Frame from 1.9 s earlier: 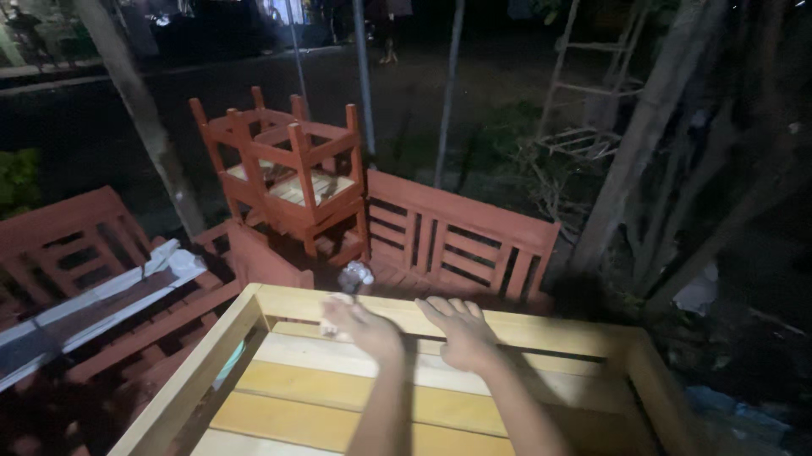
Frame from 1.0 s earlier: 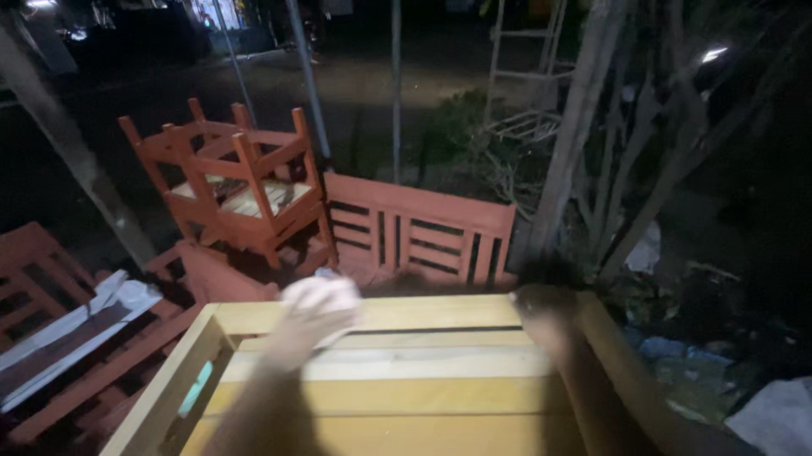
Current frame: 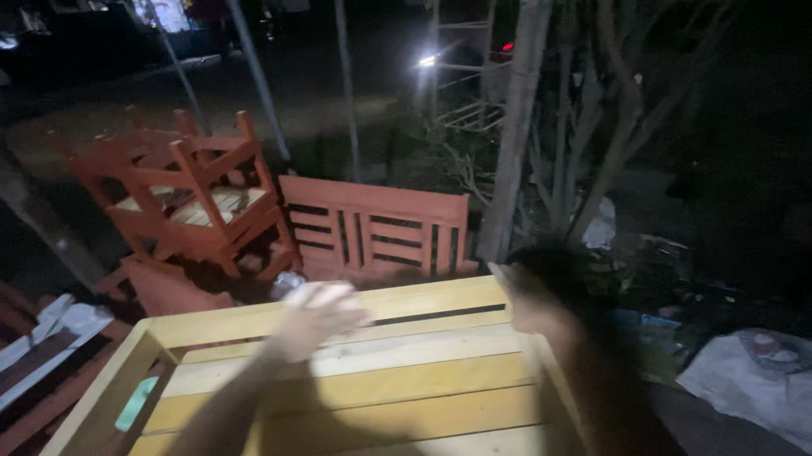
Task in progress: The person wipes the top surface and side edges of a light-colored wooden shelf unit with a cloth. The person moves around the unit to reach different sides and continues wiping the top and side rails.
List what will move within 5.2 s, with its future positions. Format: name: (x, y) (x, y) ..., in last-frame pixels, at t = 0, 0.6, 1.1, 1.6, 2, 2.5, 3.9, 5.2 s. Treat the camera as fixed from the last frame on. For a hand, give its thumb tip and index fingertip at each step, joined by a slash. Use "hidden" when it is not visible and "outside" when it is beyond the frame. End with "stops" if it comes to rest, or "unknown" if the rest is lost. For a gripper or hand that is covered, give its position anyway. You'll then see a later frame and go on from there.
pale pinkish-white cloth: (325, 308) (381, 297) (373, 299) (385, 294) (459, 272) (560, 397) outside outside
left hand: (336, 336)/(373, 315) (402, 324)/(430, 302) (400, 328)/(428, 300) (424, 312)/(435, 294) (491, 287)/(488, 267) (571, 417)/(564, 397) outside outside
right hand: (509, 309)/(492, 259) (513, 306)/(494, 259) (512, 302)/(492, 259) (507, 301)/(489, 257) (502, 271)/(493, 248) (553, 291)/(506, 291) (606, 449)/(560, 452) (623, 439)/(563, 420)

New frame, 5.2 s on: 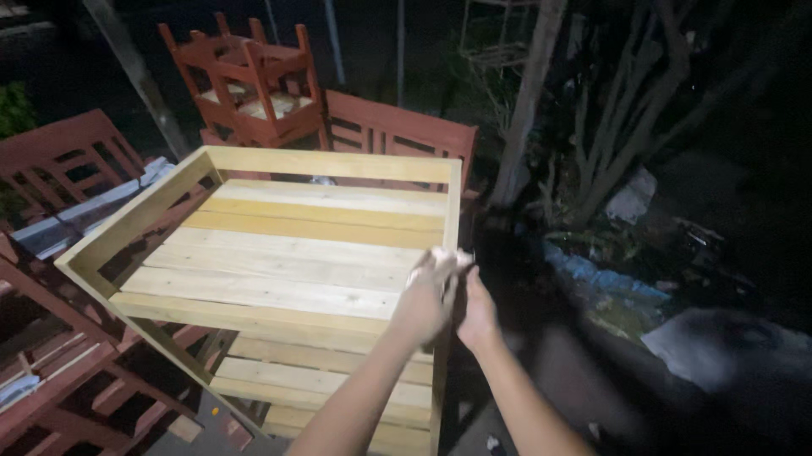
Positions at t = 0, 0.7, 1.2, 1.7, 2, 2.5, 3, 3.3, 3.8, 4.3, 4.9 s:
pale pinkish-white cloth: (444, 263) (434, 281) (423, 266) (420, 282) (440, 240) (454, 179) (457, 271) (269, 295) (306, 308) (336, 312) (276, 305)
left hand: (455, 286)/(462, 266) (455, 311)/(453, 274) (465, 295)/(453, 273) (459, 279)/(447, 262) (467, 247)/(465, 247) (476, 177)/(472, 175) (450, 294)/(447, 289) (307, 301)/(313, 283) (323, 326)/(324, 291) (349, 324)/(355, 306) (304, 315)/(299, 294)
right hand: (477, 267)/(450, 256) (478, 259)/(446, 253) (505, 249)/(476, 245) (503, 225)/(479, 221) (485, 220)/(466, 213) (527, 216)/(508, 207) (425, 225)/(425, 216) (391, 258)/(403, 241) (370, 278)/(391, 255) (376, 291)/(387, 270) (375, 287)/(377, 277)

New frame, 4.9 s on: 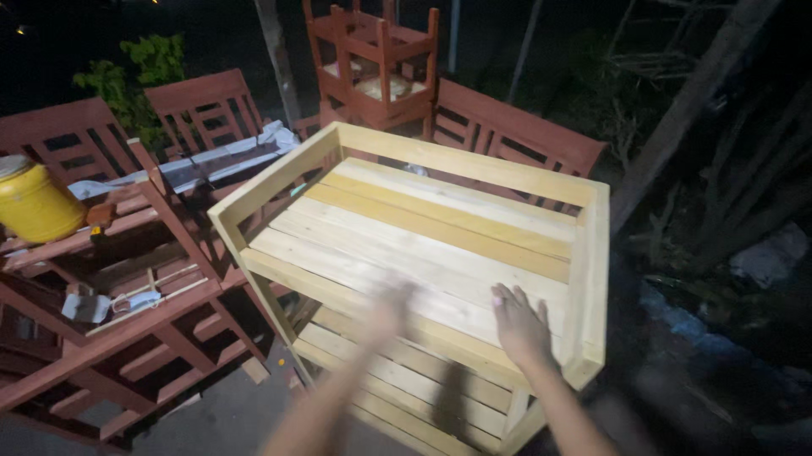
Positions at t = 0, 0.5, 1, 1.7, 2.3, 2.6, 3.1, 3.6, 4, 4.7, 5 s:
pale pinkish-white cloth: (391, 294) (472, 311) (378, 257) (299, 236) (506, 306) (405, 263) (511, 298) (526, 302) (338, 243) (359, 280) (501, 345)
left hand: (416, 311)/(415, 288) (494, 330)/(503, 321) (406, 268)/(403, 270) (327, 241)/(325, 244) (543, 319)/(544, 316) (423, 282)/(428, 273) (528, 312)/(535, 305) (539, 319)/(546, 304) (360, 247)/(367, 232) (373, 313)/(390, 294) (504, 383)/(524, 366)
right hand: (496, 301)/(495, 288) (512, 321)/(511, 307) (522, 323)/(533, 312) (502, 325)/(516, 314) (542, 333)/(555, 320) (541, 332)/(555, 320) (544, 322)/(558, 314) (556, 320)/(571, 306) (552, 323)/(565, 302) (544, 328)/(559, 301) (551, 303)/(554, 291)

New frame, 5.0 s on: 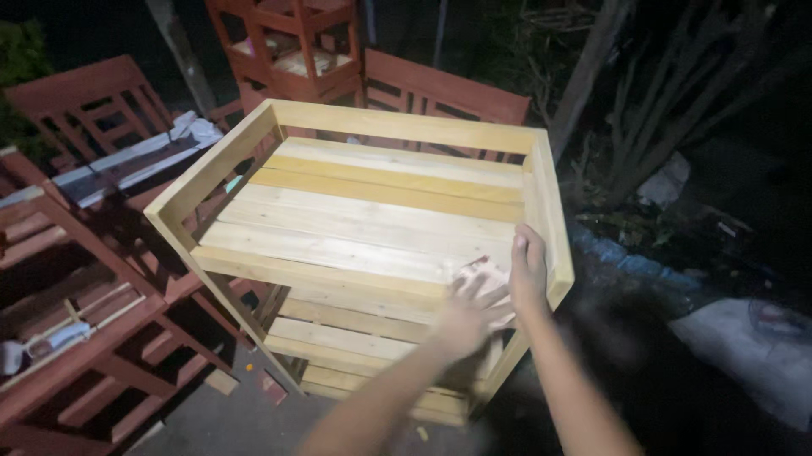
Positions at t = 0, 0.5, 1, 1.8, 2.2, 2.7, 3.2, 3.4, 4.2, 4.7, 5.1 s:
pale pinkish-white cloth: (480, 286) (485, 293) (453, 293) (498, 317) (336, 280) (498, 328) (337, 272) (479, 289) (374, 278) (210, 237) (206, 240)
left hand: (487, 319)/(503, 300) (507, 319)/(504, 292) (481, 317)/(485, 301) (518, 342)/(534, 318) (352, 300)/(377, 285) (503, 349)/(525, 328) (337, 298)/(367, 281) (481, 320)/(506, 307) (391, 289)/(391, 263) (231, 243)/(226, 226) (231, 242)/(223, 222)
right hand: (520, 238)/(518, 228) (485, 232)/(496, 226) (478, 245)/(489, 238) (484, 248)/(498, 239) (487, 250)/(502, 239) (492, 245)/(504, 236) (491, 244)/(503, 238) (493, 238)/(504, 235) (464, 251)/(487, 239) (385, 273)/(404, 235) (314, 268)/(319, 226)

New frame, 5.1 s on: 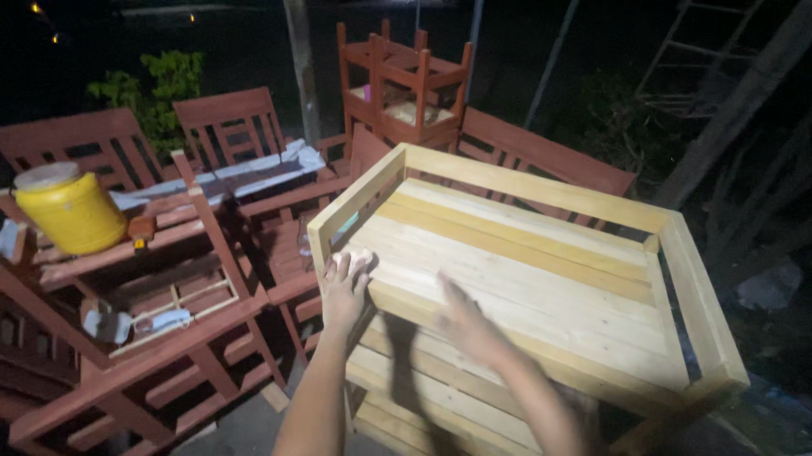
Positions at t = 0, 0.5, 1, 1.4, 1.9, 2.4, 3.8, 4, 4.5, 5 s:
pale pinkish-white cloth: (351, 263) (405, 285) (381, 266) (453, 303) (510, 272) (432, 277) (460, 277) (473, 284) (376, 242) (386, 250)
left hand: (372, 269)/(368, 250) (416, 291)/(417, 276) (391, 261)/(393, 254) (475, 320)/(483, 303) (490, 271)/(486, 264) (362, 260)/(361, 247) (354, 268)/(349, 235) stops
right hand: (446, 310)/(454, 270) (539, 295)/(566, 275) (522, 307)/(542, 286) (522, 302)/(539, 286) (540, 276)/(536, 264) (425, 296)/(413, 274) (452, 299)/(440, 281) (463, 306)/(455, 289) (363, 265)/(357, 248) (379, 269)/(370, 253)

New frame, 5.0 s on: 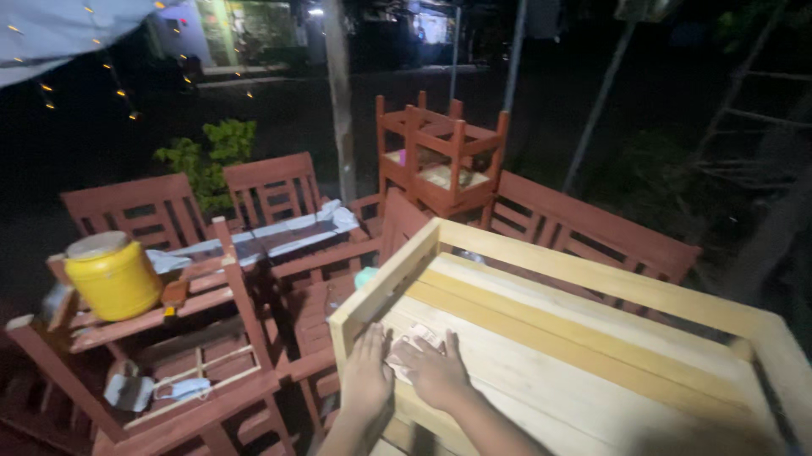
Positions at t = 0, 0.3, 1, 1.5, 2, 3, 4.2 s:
pale pinkish-white cloth: (416, 347) (498, 386) (626, 431) (441, 337) (442, 338) (421, 319) (658, 411)
left hand: (384, 365)/(379, 325) (385, 366)/(379, 328) (405, 358)/(414, 336) (401, 357)/(403, 325) (399, 354)/(392, 318) (403, 352)/(392, 311) (426, 342)/(424, 326)
right hand: (408, 371)/(398, 349) (489, 416)/(468, 390) (598, 442)/(596, 413) (424, 347)/(418, 337) (433, 353)/(421, 335) (404, 331)/(400, 319) (626, 439)/(610, 399)

